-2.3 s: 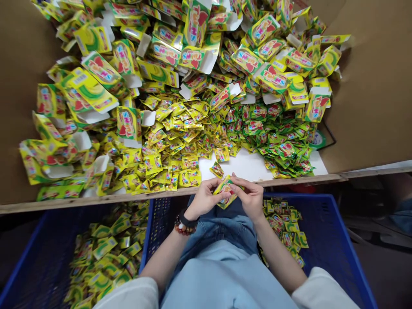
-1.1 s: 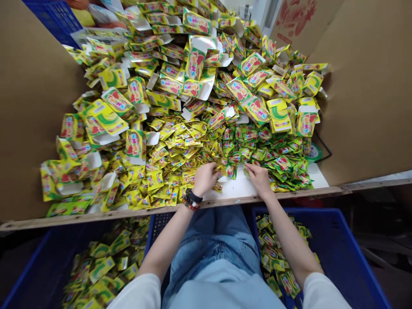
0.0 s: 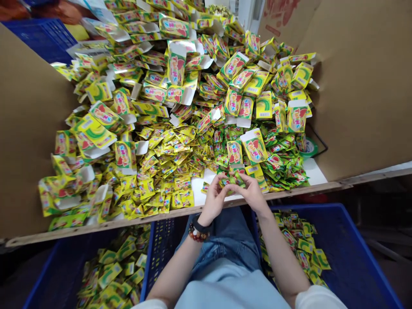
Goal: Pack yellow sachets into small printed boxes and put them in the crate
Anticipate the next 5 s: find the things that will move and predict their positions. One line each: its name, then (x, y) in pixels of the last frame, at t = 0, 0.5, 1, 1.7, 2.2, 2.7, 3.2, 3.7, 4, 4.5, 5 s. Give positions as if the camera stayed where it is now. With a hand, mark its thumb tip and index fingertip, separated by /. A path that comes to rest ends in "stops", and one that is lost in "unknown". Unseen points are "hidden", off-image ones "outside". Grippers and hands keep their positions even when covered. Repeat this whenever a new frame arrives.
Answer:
small yellow printed box: (235, 152) (235, 152) (214, 180) (216, 200) (223, 203) (217, 203) (220, 201) (219, 201) (215, 201) hidden hidden
bunch of yellow and green sachets: (232, 181) (261, 175) (241, 171) (220, 192) hidden hidden hidden hidden hidden hidden hidden
left hand: (232, 185)/(228, 179) (227, 158)/(240, 152) (213, 189)/(213, 171) (225, 204)/(216, 190) (230, 208)/(221, 192) (227, 206)/(216, 190) (230, 205)/(217, 191) (226, 204)/(218, 189) (223, 204)/(218, 190) (209, 191)/(209, 183) (214, 189)/(209, 188)
right hand: (230, 183)/(228, 174) (257, 177)/(262, 171) (236, 176)/(240, 171) (227, 195)/(216, 193) (227, 194)/(223, 194) (219, 194)/(217, 196) (228, 200)/(232, 178) (219, 201)/(214, 190) (216, 206)/(208, 195) (279, 189)/(277, 184) (271, 177)/(269, 175)

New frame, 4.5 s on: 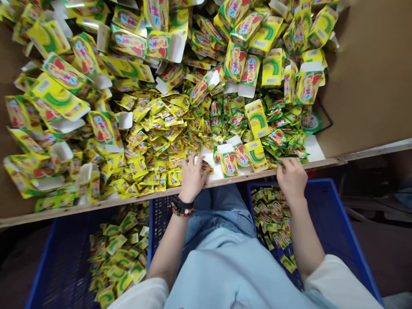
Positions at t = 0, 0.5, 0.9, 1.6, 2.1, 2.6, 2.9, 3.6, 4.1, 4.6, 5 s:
small yellow printed box: (229, 162) (229, 162) (229, 162) (223, 157) (217, 175) (216, 180) (215, 180) (217, 179) (222, 178) hidden hidden
bunch of yellow and green sachets: hidden (205, 170) (225, 177) (257, 154) (227, 165) hidden hidden hidden hidden hidden hidden
left hand: (206, 170)/(205, 161) (212, 168)/(206, 167) (225, 175)/(223, 165) (224, 165)/(222, 159) (223, 180)/(216, 166) (225, 181)/(214, 166) (223, 182)/(208, 165) (226, 182)/(217, 167) (227, 186)/(223, 172) (206, 142)/(211, 136) (214, 151)/(214, 149)
right hand: (278, 166)/(275, 162) (273, 154)/(270, 152) (229, 172)/(225, 168) (259, 157)/(258, 153) (230, 165)/(222, 164) (219, 175)/(212, 174) (222, 179)/(215, 165) (218, 177)/(212, 167) (221, 188)/(212, 176) (276, 138)/(282, 138) (241, 154)/(238, 154)

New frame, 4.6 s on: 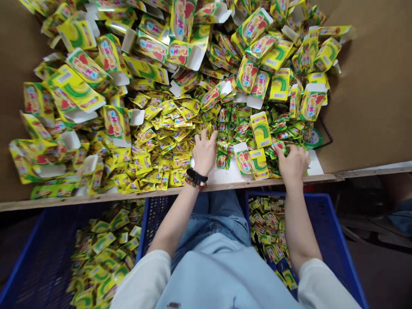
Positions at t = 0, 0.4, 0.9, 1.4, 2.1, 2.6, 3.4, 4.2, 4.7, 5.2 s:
small yellow printed box: (243, 160) (243, 160) (243, 160) (243, 160) (243, 160) (235, 177) (228, 178) (229, 178) hidden hidden
bunch of yellow and green sachets: hidden (220, 152) (225, 169) (232, 174) (274, 168) (244, 173) hidden hidden hidden hidden
left hand: (211, 146)/(217, 140) (219, 154)/(219, 152) (228, 163)/(226, 166) (227, 177)/(232, 160) (250, 164)/(240, 157) (237, 180)/(234, 164) (234, 182)/(228, 165) (232, 184)/(228, 168) (209, 152)/(209, 150) (205, 144)/(201, 139)
right hand: (279, 148)/(284, 148) (245, 160)/(243, 160) (230, 174)/(228, 173) (233, 175)/(230, 168) (277, 168)/(278, 166) (245, 168)/(238, 168) (236, 177)/(227, 169) (225, 183)/(221, 170) (238, 164)/(238, 160) (232, 153)/(237, 148)

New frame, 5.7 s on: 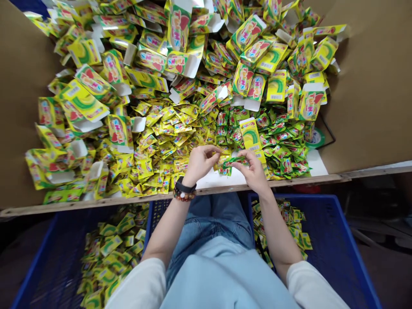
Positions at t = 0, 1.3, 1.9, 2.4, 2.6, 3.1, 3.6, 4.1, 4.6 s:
small yellow printed box: (250, 134) (246, 130) (233, 180) (232, 186) (234, 183) (233, 186) (229, 181) hidden hidden
bunch of yellow and green sachets: (229, 160) (273, 169) (246, 174) hidden hidden hidden hidden hidden hidden
left hand: (219, 154)/(221, 154) (247, 139)/(243, 139) (235, 187)/(233, 168) (239, 194)/(238, 173) (238, 190)/(235, 170) (239, 194)/(234, 175) (236, 190)/(232, 172) (213, 159)/(217, 153) (207, 167)/(208, 165)
right hand: (231, 163)/(236, 159) (270, 169)/(274, 165) (250, 171)/(244, 170) (242, 180)/(233, 169) (238, 180)/(233, 176) (232, 185)/(228, 173) (229, 186)/(225, 174) (237, 167)/(228, 162) (216, 159)/(219, 152)

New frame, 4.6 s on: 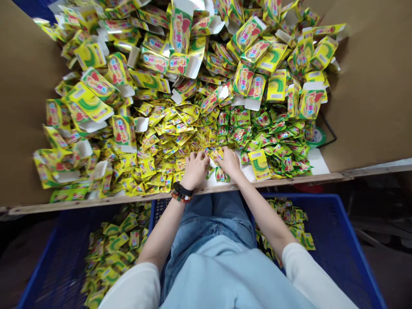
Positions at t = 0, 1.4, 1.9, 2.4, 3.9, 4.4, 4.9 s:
small yellow printed box: (259, 164) (262, 170) (249, 174) (240, 171) (237, 184) (234, 181) (239, 190)
bunch of yellow and green sachets: (216, 156) (291, 176) (276, 171) (276, 171) hidden hidden hidden
left hand: (208, 166)/(209, 164) (254, 164)/(263, 161) (249, 182)/(249, 167) (237, 181)/(242, 166) (244, 190)/(239, 172) (238, 188)/(237, 173) (246, 193)/(242, 177)
right hand: (217, 157)/(220, 151) (292, 175)/(297, 169) (276, 169)/(279, 163) (274, 172)/(277, 166) (240, 184)/(238, 174) (235, 188)/(232, 178) (237, 188)/(235, 179)

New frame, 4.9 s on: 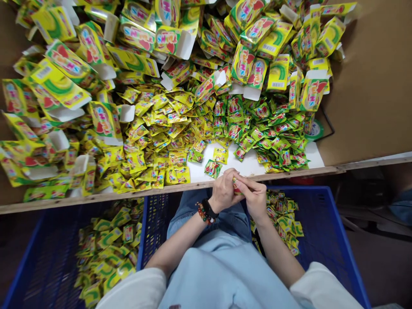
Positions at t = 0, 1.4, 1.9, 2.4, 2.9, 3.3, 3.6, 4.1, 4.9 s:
small yellow printed box: (208, 88) (208, 88) (221, 115) (229, 174) (223, 176) (227, 178) (226, 176) (227, 179) hidden
bunch of yellow and green sachets: hidden (228, 164) (269, 155) (244, 163) hidden hidden hidden hidden hidden
left hand: (242, 188)/(238, 172) (211, 151)/(216, 143) (216, 131)/(213, 111) (228, 183)/(228, 164) (232, 181)/(223, 162) (233, 183)/(225, 165) (232, 182)/(225, 163) (232, 183)/(226, 166) (201, 151)/(197, 150)
right hand: (234, 183)/(231, 175) (224, 164)/(226, 157) (260, 155)/(265, 153) (239, 164)/(237, 160) (229, 169)/(222, 162) (230, 172)/(236, 151) (224, 178)/(220, 166) (230, 172)/(224, 162) (239, 163)/(235, 161)

